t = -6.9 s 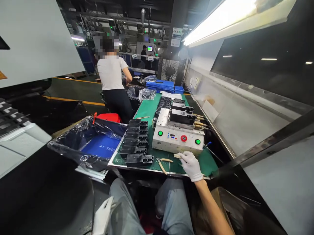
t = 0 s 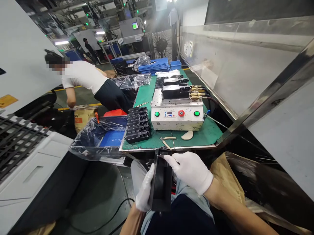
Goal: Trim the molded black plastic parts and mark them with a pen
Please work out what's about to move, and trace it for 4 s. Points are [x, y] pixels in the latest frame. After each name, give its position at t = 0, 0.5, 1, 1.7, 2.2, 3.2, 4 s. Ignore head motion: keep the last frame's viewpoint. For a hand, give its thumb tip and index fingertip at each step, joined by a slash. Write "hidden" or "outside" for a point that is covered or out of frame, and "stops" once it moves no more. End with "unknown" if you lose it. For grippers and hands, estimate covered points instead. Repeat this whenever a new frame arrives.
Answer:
cream-handled trimming knife: [168, 158] [166, 171] [163, 184] [163, 172] [166, 156] [194, 155] [187, 168]
black molded plastic housing: [161, 181] [161, 174] [160, 170] [158, 165] [160, 171] [160, 136] [160, 136]
left hand: [155, 162]/[159, 157] [154, 159]/[164, 162] unknown
right hand: [166, 156]/[175, 166] [165, 170]/[169, 176] [162, 182]/[170, 191] [161, 170]/[172, 178] [164, 155]/[173, 163] [194, 149]/[187, 157] [186, 161]/[181, 168]

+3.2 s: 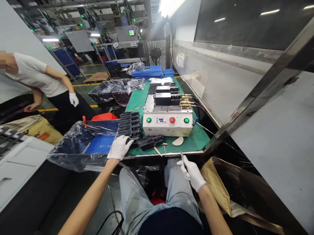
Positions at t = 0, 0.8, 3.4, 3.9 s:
cream-handled trimming knife: [184, 161] [176, 175] [163, 158] [153, 169]
left hand: [133, 141]/[130, 138] [128, 148]/[122, 147] unknown
right hand: [183, 155]/[177, 163] [175, 167]/[171, 174] [161, 155]/[163, 157] [154, 169]/[151, 176]

